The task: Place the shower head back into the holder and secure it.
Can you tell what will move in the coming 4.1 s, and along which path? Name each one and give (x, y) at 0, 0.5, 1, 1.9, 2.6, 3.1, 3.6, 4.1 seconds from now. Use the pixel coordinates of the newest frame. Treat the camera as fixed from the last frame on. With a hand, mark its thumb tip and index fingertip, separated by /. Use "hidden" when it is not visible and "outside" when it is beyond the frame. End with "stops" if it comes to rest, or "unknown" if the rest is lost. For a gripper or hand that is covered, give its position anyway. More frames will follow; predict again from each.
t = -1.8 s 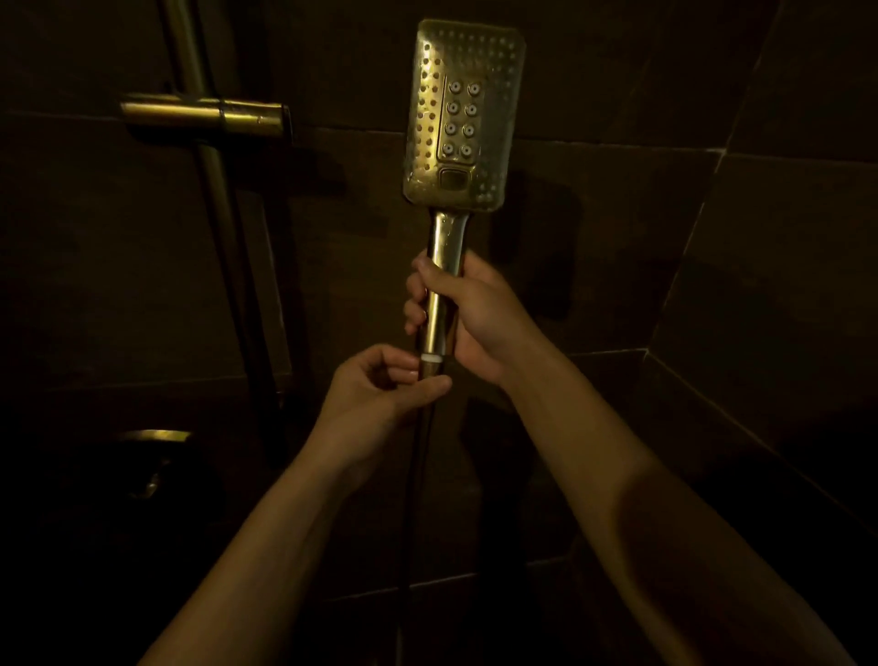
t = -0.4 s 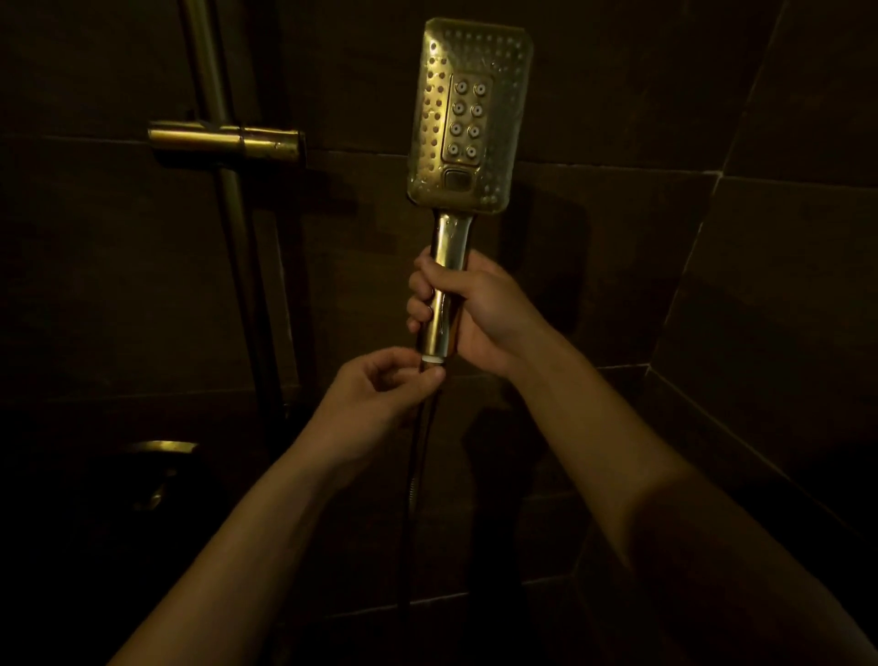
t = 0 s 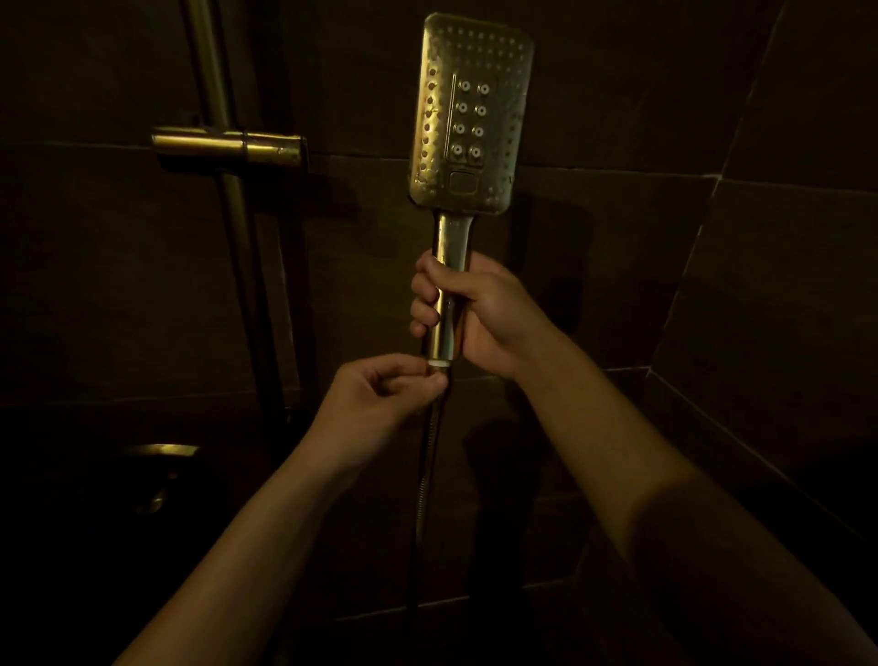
chrome handheld shower head: (464, 173) (465, 170) (461, 156) (457, 88) outside outside outside outside
flexible metal shower hose: (423, 497) (429, 498) (426, 488) (431, 407) (442, 305) (439, 280) (456, 291) (442, 303)
left hand: (440, 381)/(442, 371) (445, 379)/(455, 375) (450, 375)/(457, 363) (457, 309)/(452, 300) (465, 186)/(457, 191) (458, 163)/(477, 169) (464, 151)/(487, 159) (467, 175)/(474, 171)
right hand: (417, 268)/(416, 271) (419, 265)/(421, 268) (415, 262)/(419, 261) (416, 191)/(422, 187) (426, 39)/(434, 35) (431, 8)/(441, 5) (444, 3)/(454, 0) (437, 10)/(445, 9)

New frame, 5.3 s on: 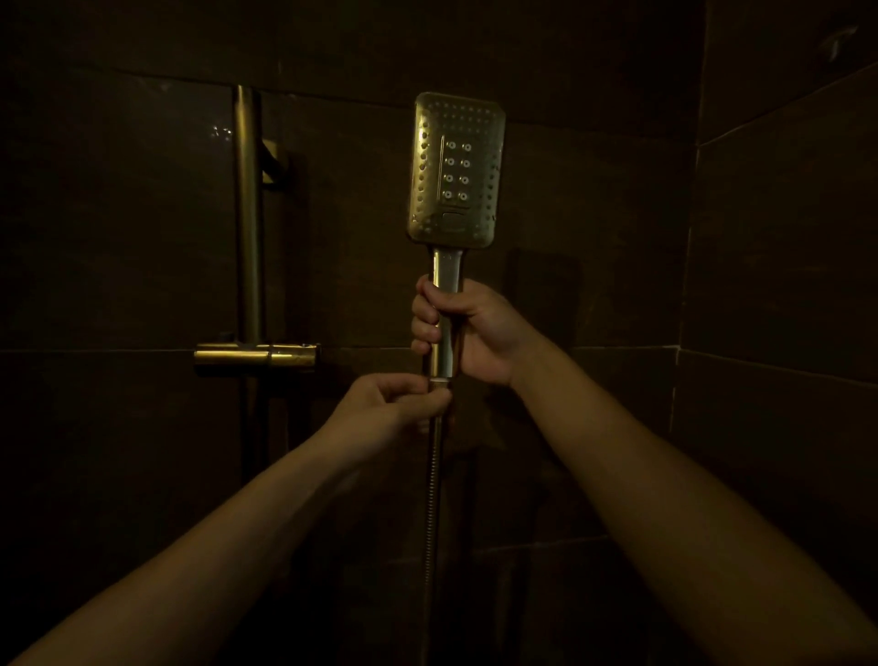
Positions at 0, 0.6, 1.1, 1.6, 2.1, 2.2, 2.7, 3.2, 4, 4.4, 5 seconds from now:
chrome handheld shower head: (451, 220) (444, 239) (437, 243) (443, 249) (434, 258) (434, 260) (438, 268) (437, 272) (432, 269) (444, 292) (438, 304)
flexible metal shower hose: (432, 519) (435, 534) (420, 538) (419, 540) (415, 549) (426, 551) (430, 569) (423, 575) (429, 597) (420, 613) (408, 627)
left hand: (450, 395)/(455, 392) (420, 404)/(444, 402) (443, 413)/(436, 416) (451, 418)/(447, 416) (446, 424)/(449, 423) (439, 421)/(456, 421) (459, 443)/(449, 436) (459, 441)/(429, 434) (437, 438)/(448, 440) (432, 457)/(458, 459) (432, 469)/(446, 474)
right hand: (418, 293)/(421, 293) (417, 311)/(422, 311) (408, 312)/(412, 310) (406, 320)/(414, 319) (402, 328)/(413, 327) (405, 327)/(415, 328) (409, 335)/(416, 335) (406, 338)/(415, 340) (406, 337)/(415, 338) (409, 354)/(420, 359) (405, 351)/(417, 364)

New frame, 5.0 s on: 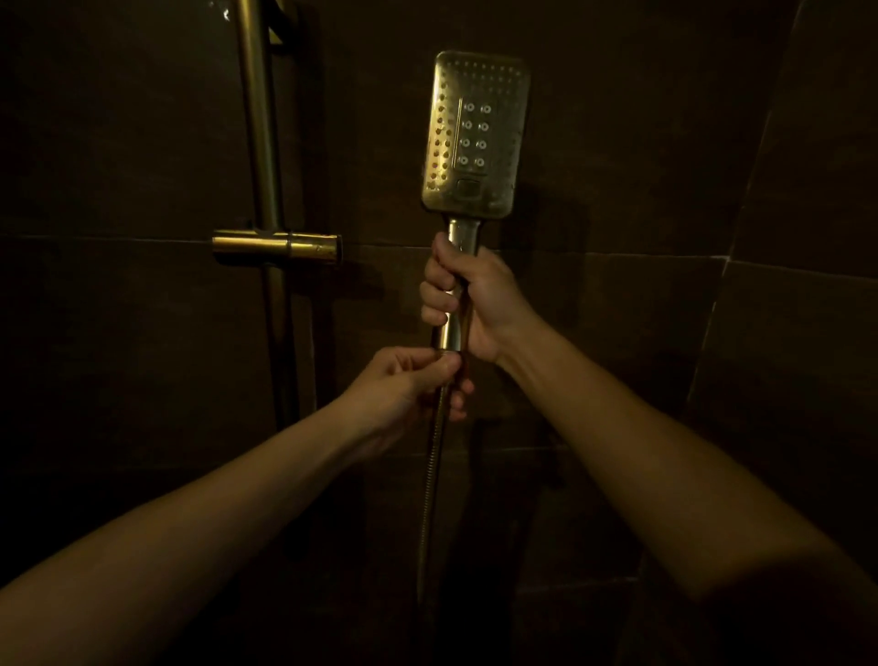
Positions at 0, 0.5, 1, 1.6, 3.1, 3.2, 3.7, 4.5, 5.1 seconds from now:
chrome handheld shower head: (469, 188) (488, 230) (517, 369) (444, 536) outside (296, 658) (295, 648) (309, 657) outside
flexible metal shower hose: (429, 501) (425, 526) (458, 665) outside outside outside outside outside outside
left hand: (457, 363)/(470, 371) (463, 385)/(465, 399) (498, 534)/(489, 536) outside outside outside (175, 612)/(173, 621) (171, 614)/(171, 626) (175, 609)/(175, 613)
right hand: (430, 243)/(443, 257) (448, 277)/(454, 288) (475, 416)/(479, 422) (419, 626)/(420, 599) outside outside outside outside outside

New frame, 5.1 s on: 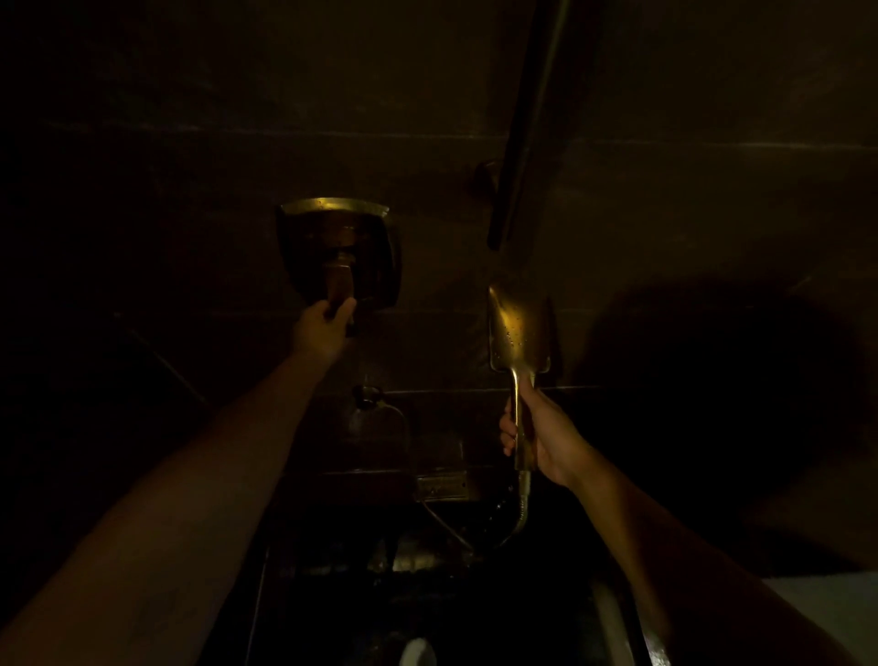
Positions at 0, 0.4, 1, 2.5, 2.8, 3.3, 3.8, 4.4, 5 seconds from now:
chrome handheld shower head: (520, 358) (531, 377) (515, 389) (501, 383) (501, 376) (581, 377) (696, 350) (841, 106) (845, 35)
flexible metal shower hose: (521, 522) (545, 532) (551, 539) (565, 527) (549, 527) (579, 587) (642, 617) (700, 546) (628, 449)
left hand: (349, 300)/(343, 305) (348, 302)/(343, 307) (348, 304)/(342, 309) (344, 311)/(333, 316) (362, 332)/(342, 324) (542, 481)/(531, 452) (676, 504)/(671, 488) (749, 370)/(754, 340) (707, 292)/(695, 257)
right hand: (517, 375)/(504, 412) (532, 392)/(522, 431) (516, 400)/(515, 440) (514, 390)/(519, 437) (507, 384)/(504, 432) (577, 393)/(556, 440) (693, 377)/(649, 423) (838, 218)/(716, 211) (728, 182)/(728, 138)

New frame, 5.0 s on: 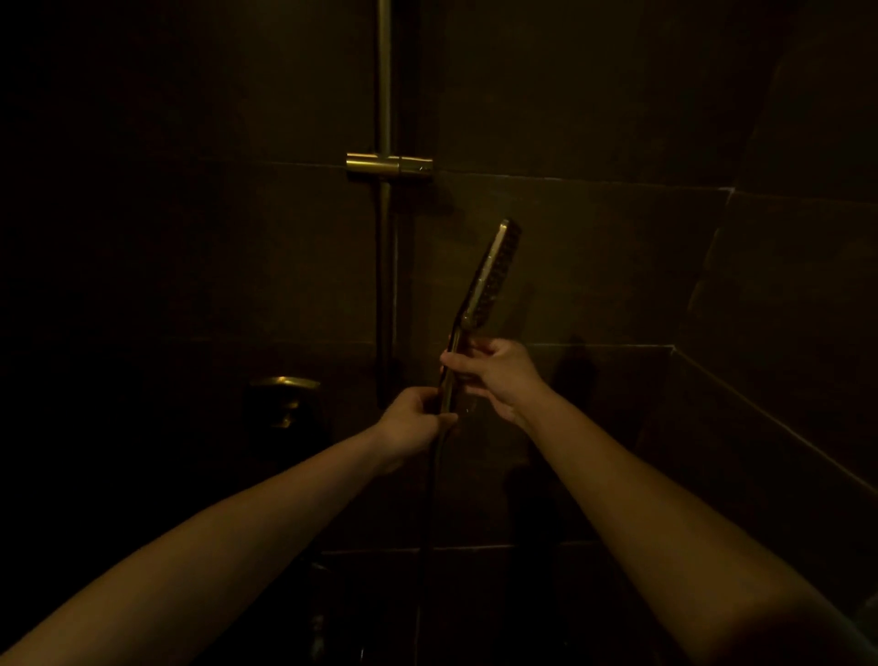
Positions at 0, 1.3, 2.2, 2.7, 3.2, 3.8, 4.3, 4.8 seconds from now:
chrome handheld shower head: (476, 308) (454, 264) (501, 39) outside outside (447, 10) stops
flexible metal shower hose: (427, 522) (435, 478) (463, 290) (440, 257) (427, 257) (424, 258) (423, 261) (424, 270)
left hand: (456, 416)/(458, 400) (451, 374)/(464, 356) (468, 183)/(469, 159) (441, 137)/(434, 119) (421, 135)/(409, 110) (420, 146)/(415, 133) (422, 145)/(418, 138) (421, 144)/(419, 127)
right hand: (439, 362)/(448, 344) (445, 321)/(450, 308) (464, 112)/(472, 102) (430, 61)/(438, 48) (417, 56)/(423, 45) (415, 76)/(424, 65) (417, 69)/(430, 68) (417, 77)/(430, 69)

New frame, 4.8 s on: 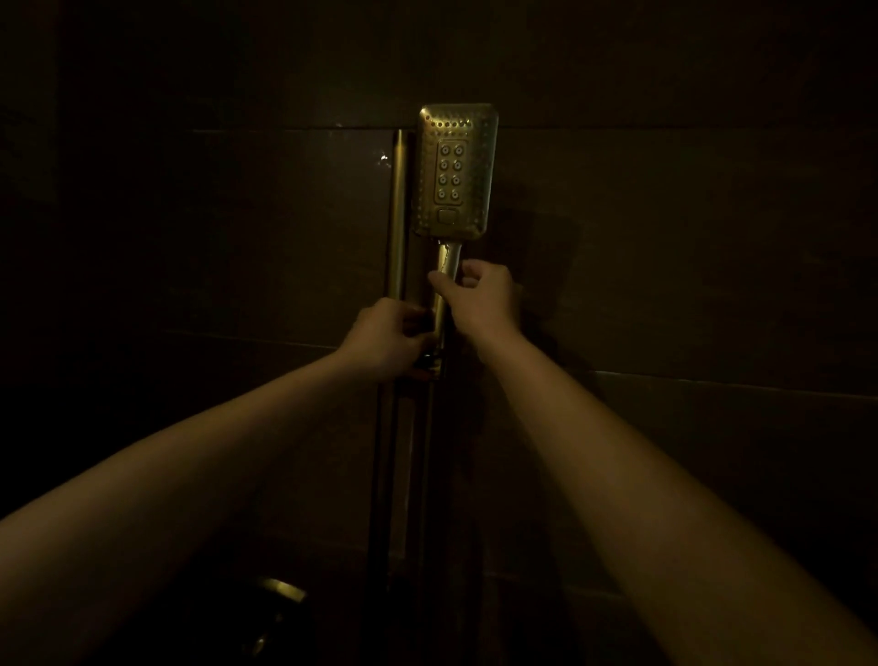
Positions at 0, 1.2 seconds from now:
flexible metal shower hose: (424, 488) (417, 554)
left hand: (434, 336)/(436, 316) (429, 426)/(435, 403)
right hand: (431, 271)/(452, 260) (449, 441)/(452, 429)

